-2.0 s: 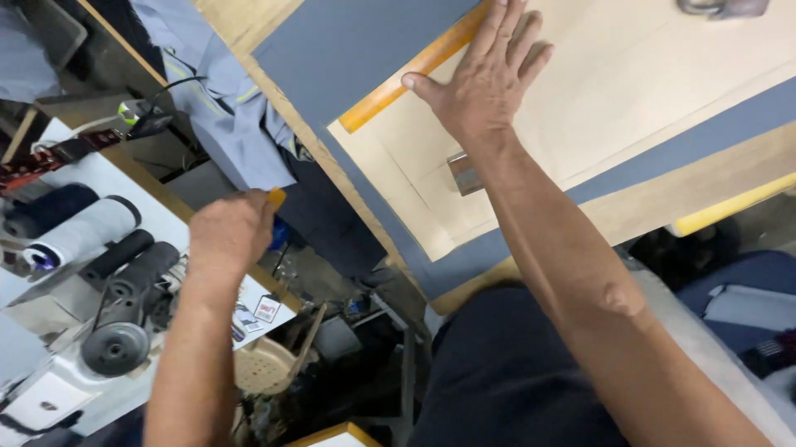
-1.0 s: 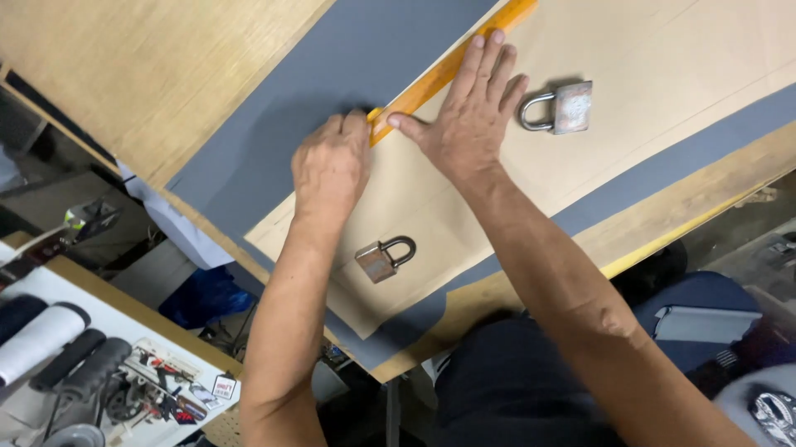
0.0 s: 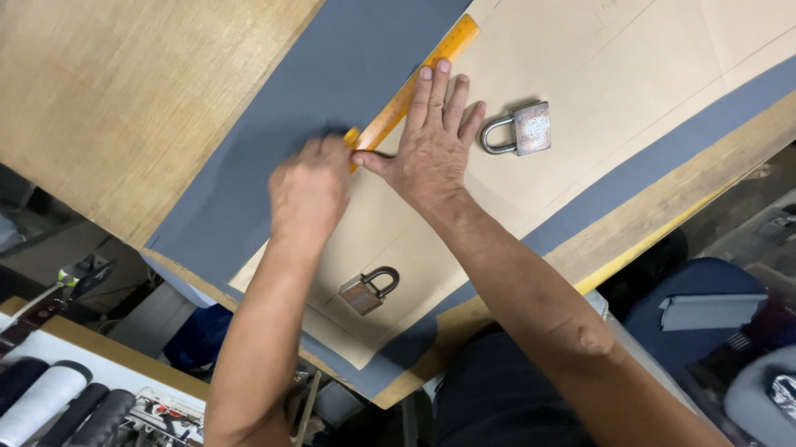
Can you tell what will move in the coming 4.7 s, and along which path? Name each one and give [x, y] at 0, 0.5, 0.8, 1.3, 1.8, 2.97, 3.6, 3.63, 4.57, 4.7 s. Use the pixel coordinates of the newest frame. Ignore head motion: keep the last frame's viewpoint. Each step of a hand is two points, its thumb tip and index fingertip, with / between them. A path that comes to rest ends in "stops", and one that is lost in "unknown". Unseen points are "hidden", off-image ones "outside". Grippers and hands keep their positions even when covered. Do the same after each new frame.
orange ruler: [403, 99] [389, 121] [410, 112] [468, 32] [480, 16] [479, 24] outside outside outside outside
yellow tailor's chalk: [351, 137] [318, 184] [301, 211] [417, 68] [412, 70] [444, 134] [453, 149] [454, 136] [463, 39] outside
left hand: [332, 152]/[331, 163] [304, 193]/[311, 202] [290, 221]/[279, 224] [405, 82]/[397, 91] [391, 77]/[389, 84] [420, 143]/[432, 121] [434, 135]/[424, 105] [434, 122]/[418, 89] [457, 57]/[451, 55] [463, 19]/[455, 19]
right hand: [351, 155]/[429, 72] [354, 159]/[432, 75] [372, 150]/[449, 60] [419, 82]/outside [416, 85]/outside [423, 82]/outside [495, 21]/outside [494, 19]/outside [470, 21]/outside [469, 22]/outside

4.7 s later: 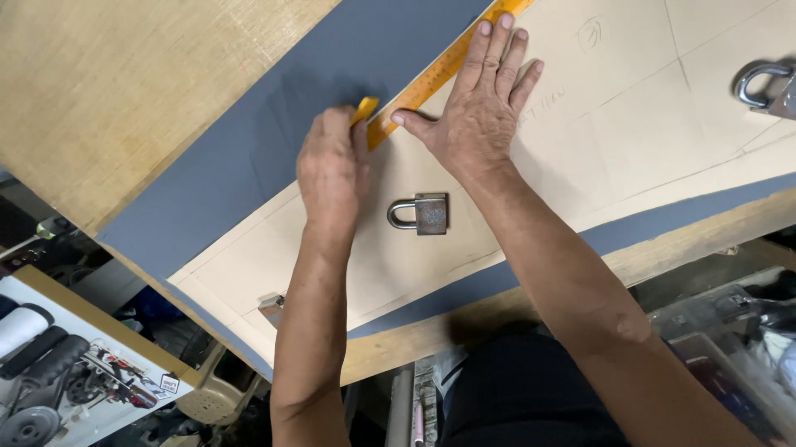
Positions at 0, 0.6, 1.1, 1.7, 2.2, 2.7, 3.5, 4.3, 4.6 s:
orange ruler: [435, 75] [453, 62] [456, 61] [522, 19] outside outside outside outside outside
yellow tailor's chalk: [366, 108] [378, 111] [435, 55] [413, 116] [469, 10] [468, 16] outside outside outside
left hand: [356, 127]/[351, 126] [356, 118]/[359, 113] [397, 99]/[404, 105] [397, 129]/[394, 123] [453, 29]/[448, 26] [445, 29]/[445, 29] outside outside [431, 64]/[446, 68]
right hand: [383, 114]/[489, 30] [386, 118]/[490, 29] [420, 101]/[487, 31] [461, 69]/outside [464, 46]/outside [467, 46]/outside [492, 18]/outside [503, 26]/outside [481, 47]/outside

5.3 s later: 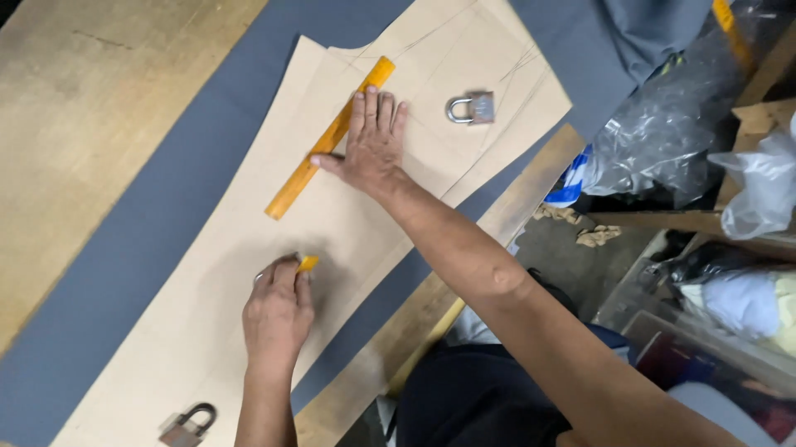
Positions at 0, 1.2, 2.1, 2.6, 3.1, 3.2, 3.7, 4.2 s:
orange ruler: [330, 138] [451, 5] outside outside [458, 1] [455, 5] outside outside
yellow tailor's chalk: [307, 263] [388, 92] [388, 84] outside outside outside [406, 29] outside
left hand: [298, 278]/[297, 260] [384, 101]/[381, 99] [382, 91]/[381, 87] [391, 2]/[387, 4] outside outside [400, 34]/[389, 40] outside
right hand: [309, 156]/[360, 92] [438, 29]/outside [428, 36]/outside [424, 41]/outside [428, 34]/outside [423, 41]/outside [429, 33]/outside [454, 32]/outside

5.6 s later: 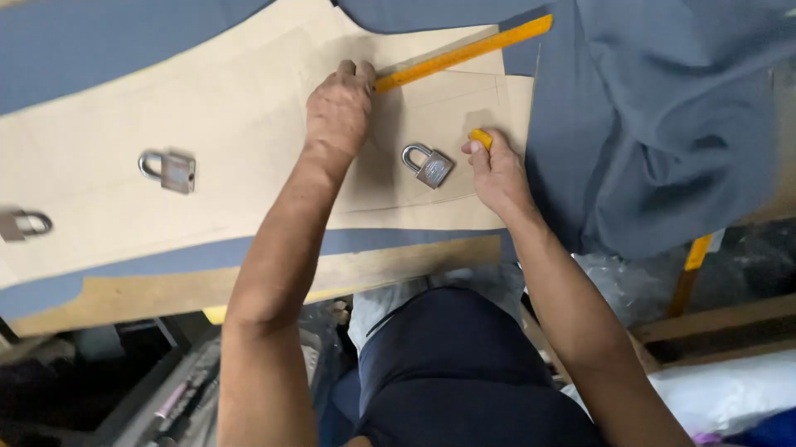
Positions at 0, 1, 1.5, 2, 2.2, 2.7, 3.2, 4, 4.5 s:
orange ruler: [458, 56] [331, 80] [331, 80] [333, 61] [325, 55] [314, 50] [313, 47] [321, 65] [326, 74]
yellow tailor's chalk: [480, 139] [473, 141] [477, 143] [419, 65] [369, 29] outside outside [383, 11] [343, 13]
metal padlock: [428, 165] [345, 159] [332, 163] [319, 166] stops
left hand: [357, 93]/[363, 83] [372, 177]/[362, 157] [362, 122]/[331, 86] [377, 87]/[325, 28] [367, 85]/[322, 13] [359, 89]/[323, 13] [357, 89]/[324, 13] [375, 105]/[330, 32] [381, 100]/[332, 32]
right hand: [476, 143]/[469, 139] [470, 145]/[464, 147] [476, 142]/[471, 137] [422, 63]/[421, 70] [375, 25]/[382, 40] outside outside outside/[406, 13] [341, 1]/[355, 14]

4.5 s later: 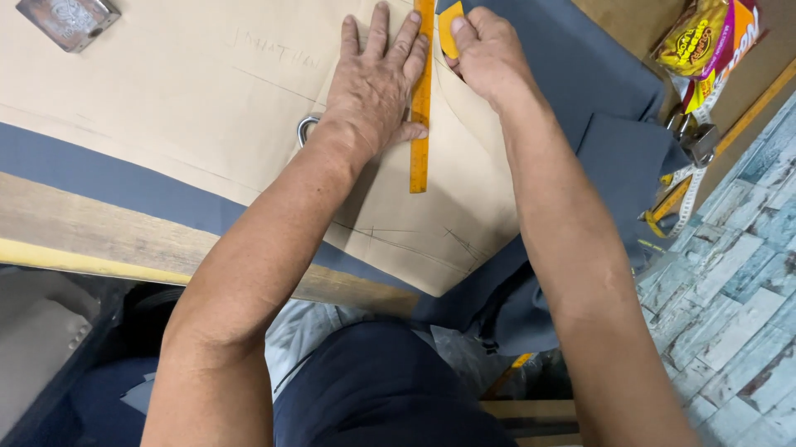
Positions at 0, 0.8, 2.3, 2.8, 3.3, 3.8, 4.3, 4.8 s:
orange ruler: [422, 84] [422, 99] [439, 126] [438, 127] [438, 126] [447, 133] [452, 134] [459, 140]
yellow tailor's chalk: [450, 30] [448, 46] [466, 80] [455, 68] [454, 63] [456, 68] [459, 80] [465, 93]
left hand: [429, 135]/[427, 36] [435, 142]/[428, 47] [456, 155]/[432, 69] [456, 155]/[432, 69] [456, 153]/[431, 70] [467, 160]/[436, 83] [469, 161]/[436, 88] [476, 160]/[438, 94]
right hand: [456, 19]/[462, 43] [454, 40]/[466, 66] [466, 74]/[471, 90] [460, 72]/[485, 89] [460, 71]/[483, 88] [462, 73]/[476, 91] [466, 87]/[491, 103] [474, 99]/[495, 113]

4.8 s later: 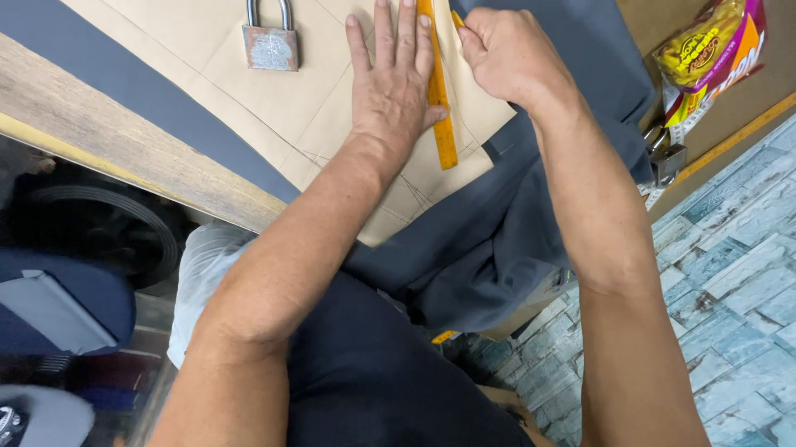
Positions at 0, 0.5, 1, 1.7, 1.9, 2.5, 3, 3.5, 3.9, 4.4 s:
orange ruler: [435, 70] [442, 79] [444, 86] [444, 100] [426, 83] [382, 178] [383, 191] stops
yellow tailor's chalk: [456, 20] [462, 40] [469, 64] [524, 160] [498, 193] [419, 233] [432, 229] [410, 234] [391, 238] [364, 244]
left hand: [450, 110]/[428, 15] [458, 116]/[427, 28] [466, 120]/[428, 44] [401, 78]/[419, 67] [387, 60]/[411, 59] [356, 187]/[374, 168] [356, 214]/[406, 172] [355, 213]/[405, 170] [354, 210]/[404, 169] [362, 214]/[405, 166]
right hand: [465, 31]/[483, 55] [469, 52]/[484, 75] [478, 67]/[492, 87] [539, 162]/[521, 160] [506, 198]/[494, 193] [426, 242]/[415, 234] [437, 235]/[430, 224] [402, 210]/[398, 200] [399, 220]/[391, 225] [368, 256]/[368, 246]

